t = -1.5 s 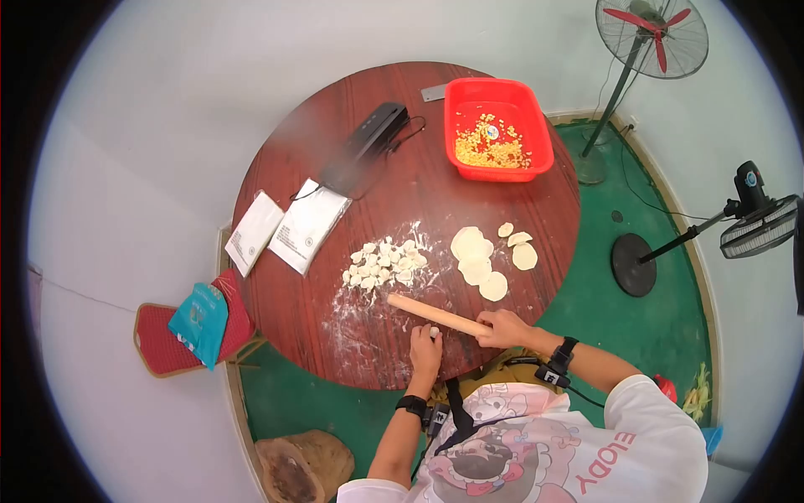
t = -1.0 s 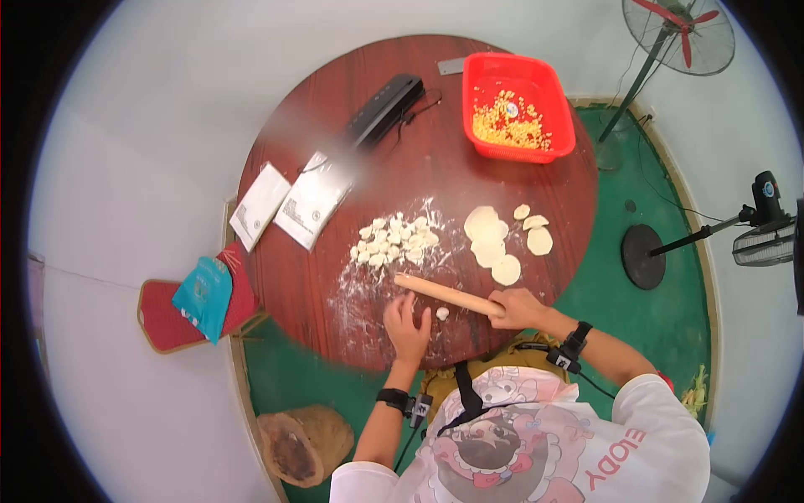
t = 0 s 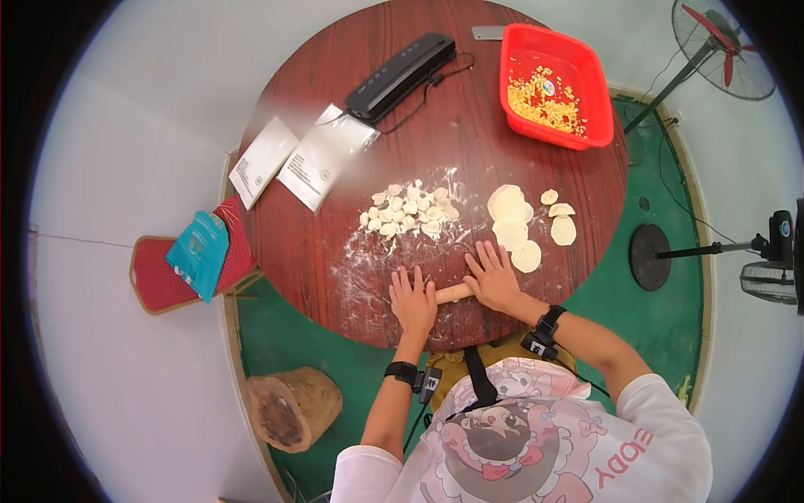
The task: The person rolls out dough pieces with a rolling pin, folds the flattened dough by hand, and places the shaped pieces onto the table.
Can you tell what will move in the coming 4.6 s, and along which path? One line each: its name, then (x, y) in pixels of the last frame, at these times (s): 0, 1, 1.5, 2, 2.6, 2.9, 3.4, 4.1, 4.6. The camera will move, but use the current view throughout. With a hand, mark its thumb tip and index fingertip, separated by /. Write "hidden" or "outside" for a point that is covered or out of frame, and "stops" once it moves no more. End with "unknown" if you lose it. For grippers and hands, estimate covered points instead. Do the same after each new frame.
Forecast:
left hand: (434, 285)/(419, 267) (434, 298)/(417, 277) (428, 286)/(406, 264) (420, 269)/(394, 249) (438, 301)/(419, 278) (430, 280)/(407, 258) (433, 291)/(411, 271) (428, 271)/(409, 248) (417, 270)/(395, 254)
right hand: (466, 282)/(469, 256) (474, 296)/(470, 270) (465, 282)/(459, 253) (463, 264)/(452, 235) (472, 304)/(472, 272) (457, 275)/(452, 245) (467, 290)/(465, 262) (456, 267)/(452, 236) (461, 266)/(452, 235)

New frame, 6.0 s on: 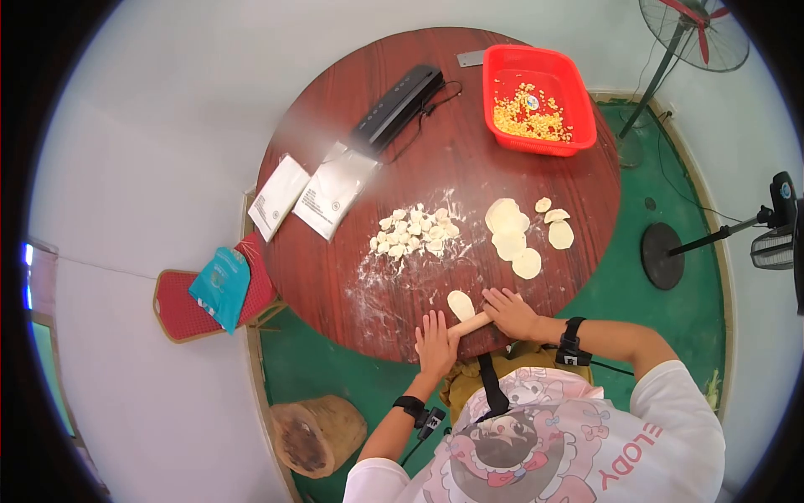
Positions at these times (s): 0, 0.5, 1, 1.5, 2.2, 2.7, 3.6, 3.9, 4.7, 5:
wooden rolling pin: (471, 324) (485, 338) (514, 325) (534, 307) (534, 307) (530, 306) (524, 305) (526, 304) (512, 305) (476, 319)
piece of pale dough: (461, 306) (464, 308) (466, 308) (468, 309) (478, 315) (465, 329) (468, 328) (470, 334) (467, 323) (465, 324)
left hand: (456, 333)/(439, 314) (457, 302)/(452, 292) (462, 297)/(457, 294) (462, 307)/(459, 300) (472, 320)/(473, 314) (453, 331)/(448, 328) (469, 339)/(457, 319) (463, 336)/(458, 330) (463, 331)/(452, 311) (449, 323)/(437, 308)
right hand: (496, 321)/(484, 304) (522, 322)/(515, 313) (552, 314)/(547, 303) (572, 309)/(570, 295) (574, 312)/(573, 295) (571, 311)/(569, 292) (562, 308)/(562, 294) (563, 309)/(563, 295) (550, 307)/(549, 294) (496, 323)/(493, 314)

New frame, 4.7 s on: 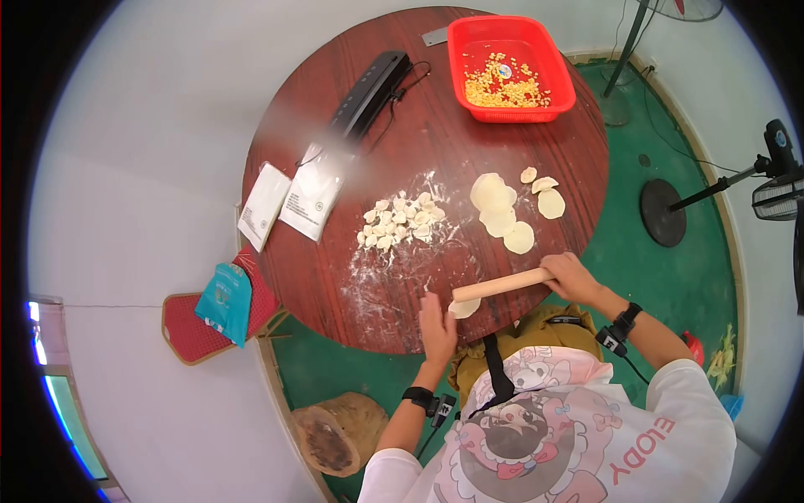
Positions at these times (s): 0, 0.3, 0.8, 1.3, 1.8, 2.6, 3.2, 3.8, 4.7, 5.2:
wooden rolling pin: (507, 283) (472, 302) (471, 311) (467, 295) (467, 295) (460, 289) (473, 299) (463, 289) (473, 300) (474, 301)
left hand: (461, 315)/(447, 296) (446, 309)/(433, 294) (454, 327)/(442, 310) (438, 297)/(420, 278) (441, 301)/(422, 282) (426, 282)/(403, 264) (449, 308)/(426, 289) (431, 287)/(409, 270) (452, 312)/(435, 294) (450, 311)/(429, 296)
right hand: (547, 281)/(544, 268) (494, 303)/(489, 295) (493, 311)/(479, 291) (463, 288)/(451, 259) (467, 289)/(453, 263) (451, 267)/(434, 241) (471, 295)/(457, 271) (453, 270)/(439, 247) (468, 295)/(457, 269) (469, 297)/(457, 271)

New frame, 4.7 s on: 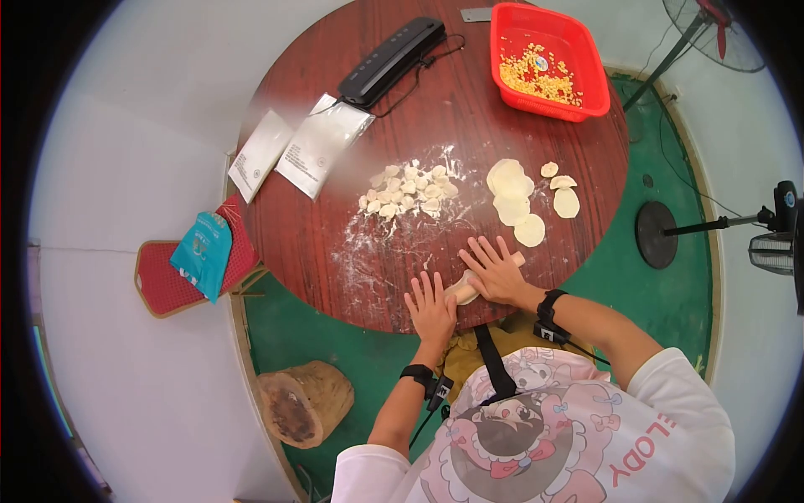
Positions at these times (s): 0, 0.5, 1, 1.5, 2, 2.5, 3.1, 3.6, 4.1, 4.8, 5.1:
wooden rolling pin: (475, 287) (476, 287) (463, 265) (471, 278) (478, 288) (468, 274) (464, 270) (474, 286) (465, 271) (475, 287) (474, 294)
right hand: (471, 280)/(464, 251) (472, 282)/(464, 253) (449, 239)/(442, 210) (461, 269)/(453, 239) unknown

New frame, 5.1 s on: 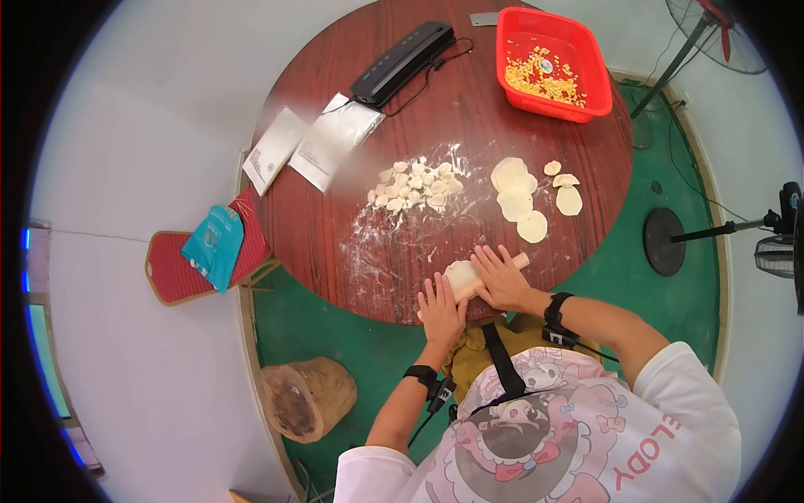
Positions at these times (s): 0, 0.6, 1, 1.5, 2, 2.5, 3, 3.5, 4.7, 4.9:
wooden rolling pin: (476, 287) (478, 292) (481, 289) (476, 278) (469, 269) (478, 279) (485, 290) (488, 292) (515, 249) (501, 247)
left hand: (464, 300)/(442, 277) (478, 317)/(447, 287) (451, 288)/(429, 266) (439, 271)/(418, 251) (424, 254)/(408, 237) (447, 279)/(428, 259) (462, 302)/(441, 281) (453, 287)/(434, 267) (455, 272)/(453, 268) (453, 273)/(450, 268)
right hand: (477, 289)/(476, 257) (485, 309)/(479, 269) (476, 287)/(477, 250) (466, 258)/(460, 227) (454, 235)/(450, 210) (472, 263)/(467, 240) (492, 299)/(480, 269) (511, 298)/(499, 286) (551, 272)/(553, 252) (540, 267)/(538, 249)

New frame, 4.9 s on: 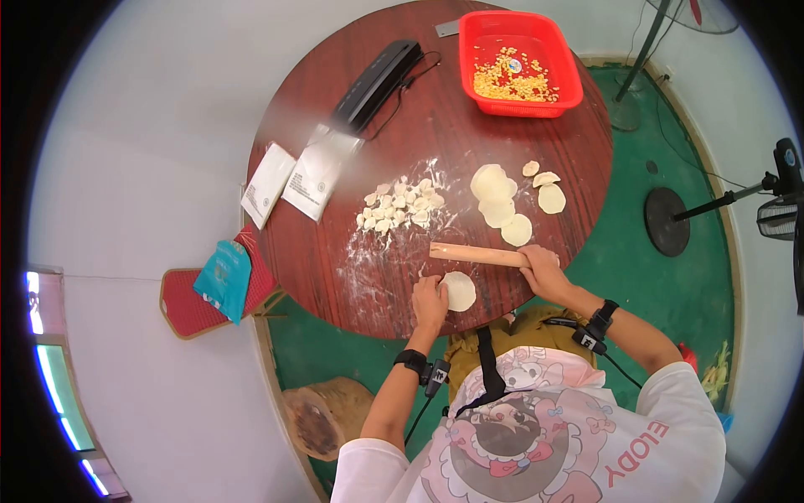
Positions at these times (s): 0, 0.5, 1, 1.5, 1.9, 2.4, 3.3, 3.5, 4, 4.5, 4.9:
wooden rolling pin: (485, 255) (452, 254) stops
left hand: (443, 285)/(440, 281) (441, 287)/(437, 283) (440, 289)/(438, 289) (440, 286)/(435, 285) (442, 289)/(438, 284) (442, 288)/(439, 284) (442, 288)/(440, 285) (445, 292)/(443, 287) (445, 294)/(443, 288) (443, 296)/(442, 290) (447, 305)/(446, 301)
right hand: (526, 270)/(521, 253) (488, 257)/(479, 247) (471, 273)/(459, 263) (459, 282)/(444, 268) (452, 276)/(448, 272) (457, 277)/(450, 270) (456, 279)/(451, 273) (455, 281)/(451, 275) (459, 286)/(454, 280) (462, 288)/(461, 283) (467, 295)/(465, 292)

